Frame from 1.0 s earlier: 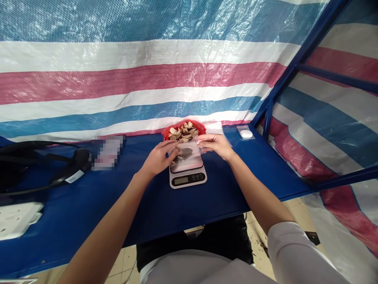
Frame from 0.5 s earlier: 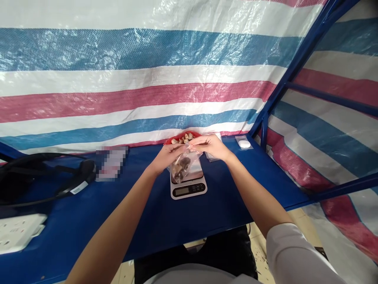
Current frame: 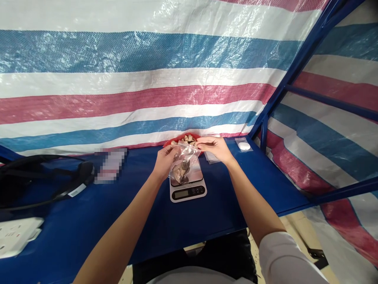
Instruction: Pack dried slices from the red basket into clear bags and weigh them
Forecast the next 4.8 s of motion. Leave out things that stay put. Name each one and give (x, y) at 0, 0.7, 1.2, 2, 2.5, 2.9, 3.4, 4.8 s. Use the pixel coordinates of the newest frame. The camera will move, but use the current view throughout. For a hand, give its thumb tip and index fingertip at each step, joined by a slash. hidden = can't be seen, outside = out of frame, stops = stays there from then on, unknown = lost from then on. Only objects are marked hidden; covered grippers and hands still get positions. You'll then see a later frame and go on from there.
clear zip bag filled with dried slices: (183, 164) (187, 164) (188, 167) (186, 169) stops
left hand: (183, 147)/(182, 149) (181, 146)/(181, 151) (180, 150)/(180, 152) (177, 153)/(176, 155) (177, 153)/(175, 155) (177, 153)/(175, 155) (176, 154)/(175, 155) (180, 155)/(178, 157)
right hand: (197, 147)/(196, 142) (194, 145)/(192, 146) (194, 149)/(193, 150) (193, 151)/(193, 153) (194, 151)/(194, 152) (195, 150)/(195, 151) (194, 152)/(194, 153) (192, 152)/(191, 154)

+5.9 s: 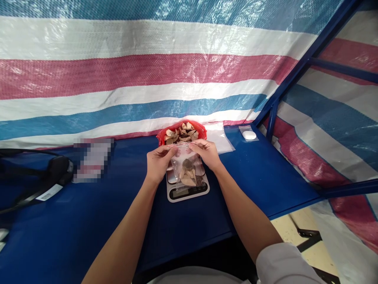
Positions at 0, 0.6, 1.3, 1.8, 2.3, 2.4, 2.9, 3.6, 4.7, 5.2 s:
clear zip bag filled with dried slices: (187, 166) (186, 168) (184, 165) (183, 166) (182, 168) (182, 168) (186, 168) (187, 168) (186, 165) (183, 160)
left hand: (179, 148)/(177, 151) (179, 149)/(179, 149) (184, 145)/(182, 145) (183, 147)/(182, 147) (181, 148)/(181, 148) (181, 147)/(181, 148) (181, 148)/(180, 149) (181, 147)/(182, 151) (176, 145)/(176, 150) (168, 142)/(170, 145)
right hand: (189, 145)/(189, 147) (189, 145)/(188, 147) (191, 143)/(189, 145) (189, 146)/(188, 147) (189, 145)/(189, 147) (188, 146)/(188, 147) (187, 146)/(186, 147) (187, 147)/(186, 149) (191, 143)/(190, 144) (188, 142)/(186, 138)

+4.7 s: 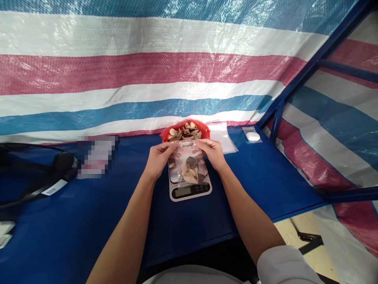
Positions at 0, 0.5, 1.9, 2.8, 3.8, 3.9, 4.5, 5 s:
clear zip bag filled with dried slices: (190, 164) (186, 158) (140, 150) (137, 145) (145, 152) stops
left hand: (180, 145)/(180, 149) (172, 141)/(173, 144) (144, 154)/(147, 152) (142, 154)/(145, 148) (164, 162)/(166, 156) stops
right hand: (195, 142)/(193, 144) (192, 141)/(190, 137) (150, 157)/(146, 154) (147, 155)/(148, 154) (214, 158)/(211, 151) (214, 158)/(210, 150) (214, 158)/(210, 150) (216, 153)/(212, 146)

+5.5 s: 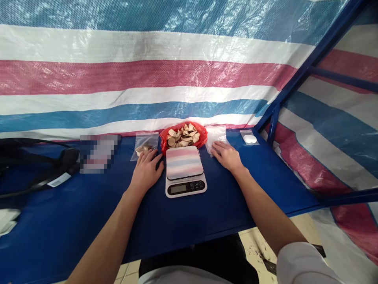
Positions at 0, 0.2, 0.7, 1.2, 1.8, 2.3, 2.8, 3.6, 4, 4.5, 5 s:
clear zip bag: hidden (216, 139) (217, 143) (209, 150) (188, 155) (177, 147) (167, 148) (170, 153) (173, 155) (168, 154) (169, 155)
left hand: (162, 161)/(163, 155) (162, 162)/(163, 155) (161, 159)/(163, 153) (174, 148)/(176, 146) (184, 146)/(183, 144) (166, 135)/(166, 133) (164, 137)/(167, 136) (164, 134)/(162, 134) (168, 135)/(165, 135) (170, 131)/(169, 144) (175, 136)/(171, 145)
right hand: (213, 150)/(211, 146) (213, 149)/(211, 148) (218, 144)/(216, 144) (208, 146)/(204, 148) (203, 141)/(198, 144) (192, 133)/(185, 136) (171, 133)/(168, 131) (176, 133)/(177, 134) (176, 136)/(175, 138) (173, 138)/(172, 140) (172, 140)/(173, 143)

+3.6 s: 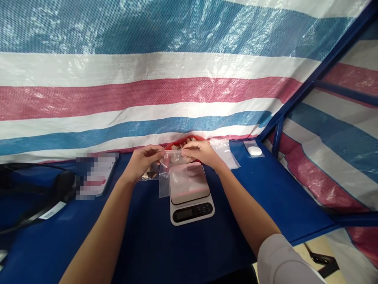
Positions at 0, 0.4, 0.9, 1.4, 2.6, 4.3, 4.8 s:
clear zip bag: (174, 173) (177, 175) (173, 174) (174, 175) (183, 164) (179, 162) (177, 163)
left hand: (168, 154)/(166, 152) (172, 155)/(169, 153) (174, 150)/(174, 163) (180, 155)/(175, 164) (195, 172)/(177, 144) (190, 173)/(179, 146) (185, 167)/(179, 149)
right hand: (181, 152)/(181, 152) (181, 155)/(179, 155) (178, 158)/(176, 159) (177, 160)/(178, 161) (181, 157)/(185, 160) (175, 162)/(175, 163) (181, 155)/(181, 157)

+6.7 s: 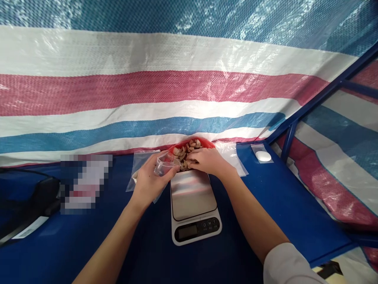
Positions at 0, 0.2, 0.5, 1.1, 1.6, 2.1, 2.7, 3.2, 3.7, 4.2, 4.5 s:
clear zip bag: (165, 171) (165, 170) (165, 169) (163, 171) (165, 172) (167, 171) (173, 175) (173, 175) (168, 176) (157, 174) (156, 175)
dried brown slice: hidden hidden hidden hidden hidden (188, 154) (180, 166) (178, 164) hidden hidden hidden
left hand: (178, 165)/(170, 153) (178, 165)/(170, 152) (178, 166)/(170, 152) (178, 165)/(170, 154) (179, 166)/(173, 155) (180, 168)/(175, 153) (188, 175)/(184, 157) (189, 176)/(183, 153) (184, 171)/(177, 152) (172, 164)/(167, 156) (171, 164)/(168, 158)
right hand: (189, 163)/(189, 163) (190, 165)/(189, 165) (189, 163)/(188, 163) (189, 161)/(189, 163) (189, 159)/(189, 159) (189, 157)/(184, 153) (183, 169)/(174, 165) (180, 167)/(174, 165) unknown

